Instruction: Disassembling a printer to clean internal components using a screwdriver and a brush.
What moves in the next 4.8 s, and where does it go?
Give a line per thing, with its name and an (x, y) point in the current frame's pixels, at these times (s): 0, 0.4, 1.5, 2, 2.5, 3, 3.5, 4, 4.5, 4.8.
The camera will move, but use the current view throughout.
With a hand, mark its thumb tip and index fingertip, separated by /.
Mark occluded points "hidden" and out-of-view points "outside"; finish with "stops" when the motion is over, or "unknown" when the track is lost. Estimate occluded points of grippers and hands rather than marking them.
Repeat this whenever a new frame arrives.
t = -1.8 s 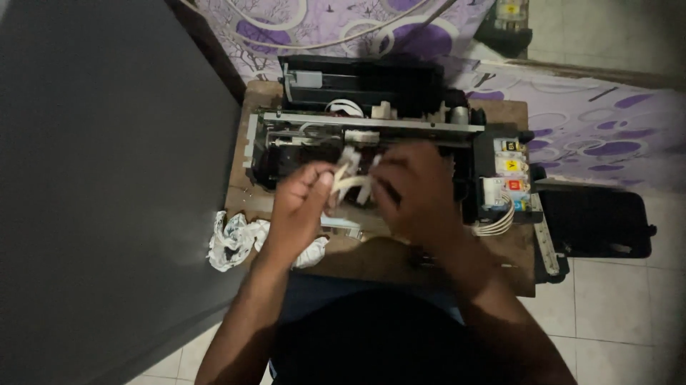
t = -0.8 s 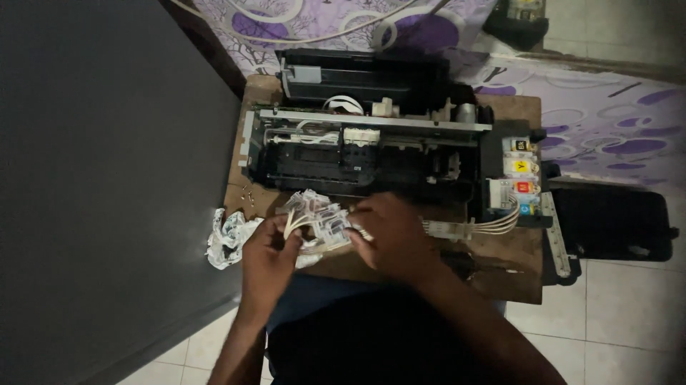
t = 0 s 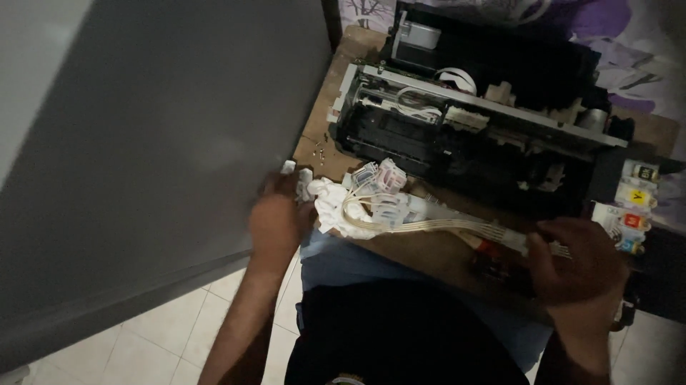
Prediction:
crumpled ink-stained white tissue: (297, 179) (290, 187) (461, 236) (480, 172) hidden hidden hidden (547, 91) (502, 180) (495, 202)
left hand: (309, 206)/(299, 171) (280, 196)/(284, 177) (445, 236)/(446, 230) (442, 219)/(441, 204) (310, 189)/(308, 185) (350, 195)/(352, 186) (349, 203)/(353, 194) (356, 199)/(356, 180) (454, 212)/(448, 172) (479, 240)/(469, 191)
right hand: (537, 233)/(543, 228) (539, 237)/(546, 231) (455, 256)/(457, 234) (490, 196)/(494, 193) (466, 141)/(467, 151) (468, 122)/(478, 146) (486, 139)/(475, 159) (545, 99)/(544, 84) (496, 185)/(494, 163) (482, 200)/(485, 179)

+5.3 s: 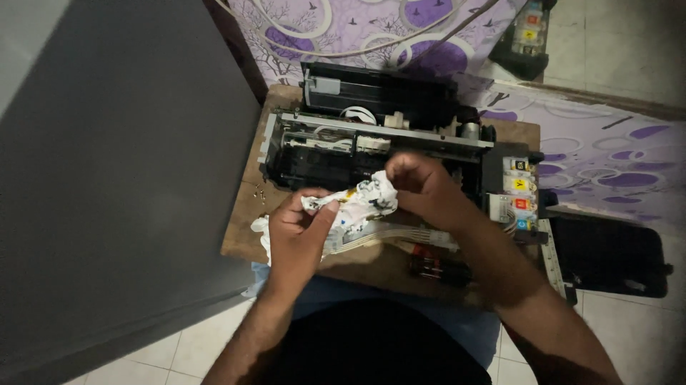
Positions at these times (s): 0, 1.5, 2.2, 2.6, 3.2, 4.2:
crumpled ink-stained white tissue: (356, 205) (380, 235) (405, 256) (392, 251) (363, 143) (358, 159)
left hand: (335, 208)/(332, 201) (375, 232)/(385, 220) (393, 238)/(410, 222) (372, 241)/(384, 235) (308, 228)/(311, 211) (323, 226)/(329, 219)
right hand: (386, 192)/(387, 179) (382, 250)/(392, 236) (405, 257)/(411, 248) (398, 249)/(395, 242) (370, 156)/(376, 157) (380, 174)/(385, 181)

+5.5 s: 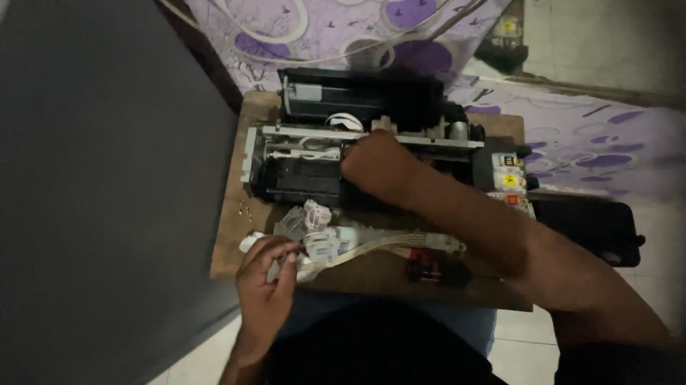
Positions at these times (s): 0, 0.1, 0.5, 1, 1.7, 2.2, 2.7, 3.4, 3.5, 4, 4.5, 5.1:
translucent ink dampers with attached tubes: (311, 229) (311, 229) (311, 229) (321, 228) (284, 224) (270, 228) (283, 224) (284, 235) (293, 237) (304, 236) (295, 236) (294, 235)
crumpled ink-stained white tissue: hidden hidden (380, 163) (455, 246) (393, 256) (289, 239) (324, 231) (305, 254) (311, 254) (425, 258) (422, 256) (363, 253)
left hand: (290, 253)/(296, 247) (287, 249)/(294, 241) (296, 256)/(284, 223) (326, 262)/(328, 224) (261, 226)/(270, 201) (254, 224)/(267, 203) (264, 227)/(275, 211) (281, 243)/(283, 216) (285, 249)/(287, 223) (312, 257)/(306, 235) (303, 260)/(275, 223) (298, 253)/(261, 202)
right hand: (372, 169)/(368, 174) (373, 169)/(372, 176) (390, 168)/(396, 166) (455, 238)/(454, 227) (390, 248)/(390, 238) (287, 245)/(287, 232) (323, 221)/(325, 213) (308, 251)/(301, 243) (316, 261)/(310, 255) (426, 251)/(429, 245) (420, 247)/(425, 230) (368, 252)/(352, 246)

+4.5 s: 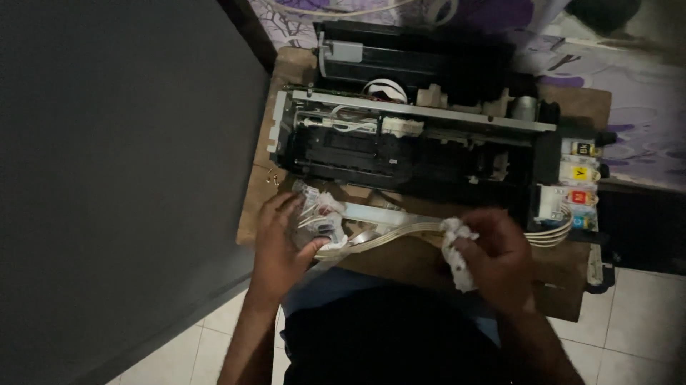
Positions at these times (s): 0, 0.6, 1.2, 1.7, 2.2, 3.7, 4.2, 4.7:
translucent ink dampers with attached tubes: (319, 214) (318, 214) (326, 216) (322, 226) (311, 226) (325, 232) (329, 237) (327, 238)
crumpled ink-stained white tissue: (458, 250) (391, 240) (365, 243) (343, 246) (353, 245) (353, 241) (358, 245) (366, 244)
left hand: (327, 240)/(299, 198) (321, 234)/(286, 175) (321, 230)/(307, 192) (305, 211)/(304, 206) (281, 201)/(284, 189) (306, 260)/(307, 211) (320, 282)/(318, 234) (321, 256)/(317, 206)
right hand: (457, 241)/(465, 222) (397, 240)/(380, 231) (325, 246)/(341, 196) (334, 246)/(329, 212) (336, 250)/(339, 218) (342, 245)/(335, 212) (344, 252)/(340, 211) (354, 256)/(332, 222)

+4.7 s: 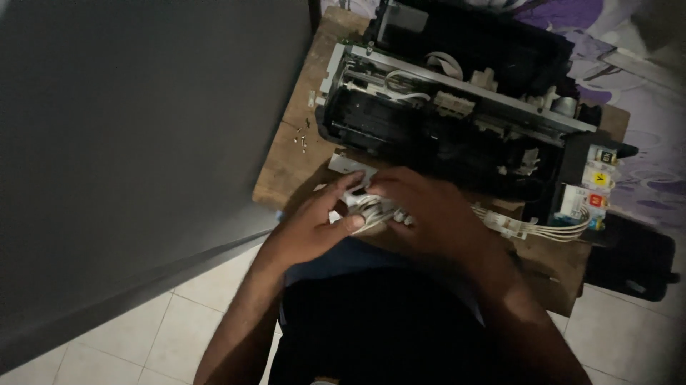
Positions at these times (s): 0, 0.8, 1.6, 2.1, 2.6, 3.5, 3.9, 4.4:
translucent ink dampers with attached tubes: (366, 204) (373, 185) (361, 188) (382, 235) (389, 211) (330, 181) (320, 179) (319, 179)
crumpled ink-stained white tissue: (402, 216) (421, 211) (468, 221) (450, 234) (443, 222) (455, 244) (502, 232) (547, 219)
left hand: (365, 219)/(357, 172) (378, 198)/(371, 166) (386, 227)/(375, 177) (384, 276)/(404, 216) (407, 247)/(398, 177) (306, 176)/(349, 140) (325, 183)/(317, 141) (344, 187)/(319, 149)
right hand: (387, 227)/(372, 190) (397, 215)/(417, 166) (442, 229)/(454, 177) (411, 269)/(421, 191) (402, 245)/(420, 191) (457, 195)/(439, 197) (513, 187)/(506, 191) (552, 206)/(561, 190)

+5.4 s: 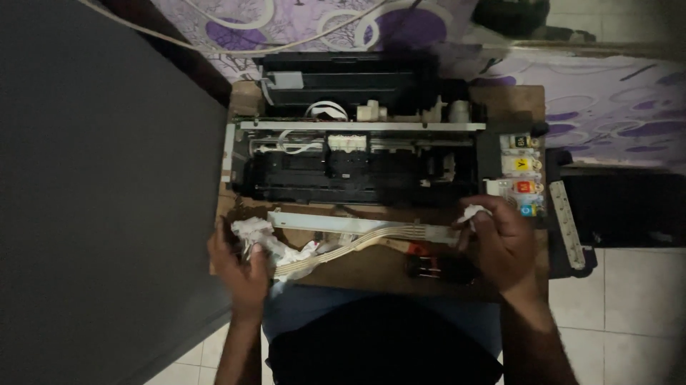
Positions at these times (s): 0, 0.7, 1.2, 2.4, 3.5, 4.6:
crumpled ink-stained white tissue: (473, 215) (572, 217) (368, 268) (472, 213) (407, 119) (424, 270)
left hand: (257, 244)/(219, 221) (239, 239)/(218, 220) (223, 256)/(205, 231) (207, 258)/(197, 239) (204, 237)/(213, 221) (203, 250)/(205, 231)
right hand: (481, 209)/(465, 201) (574, 215)/(580, 196) (377, 273)/(379, 270) (487, 214)/(476, 220) (420, 126)/(412, 116) (433, 267)/(423, 263)

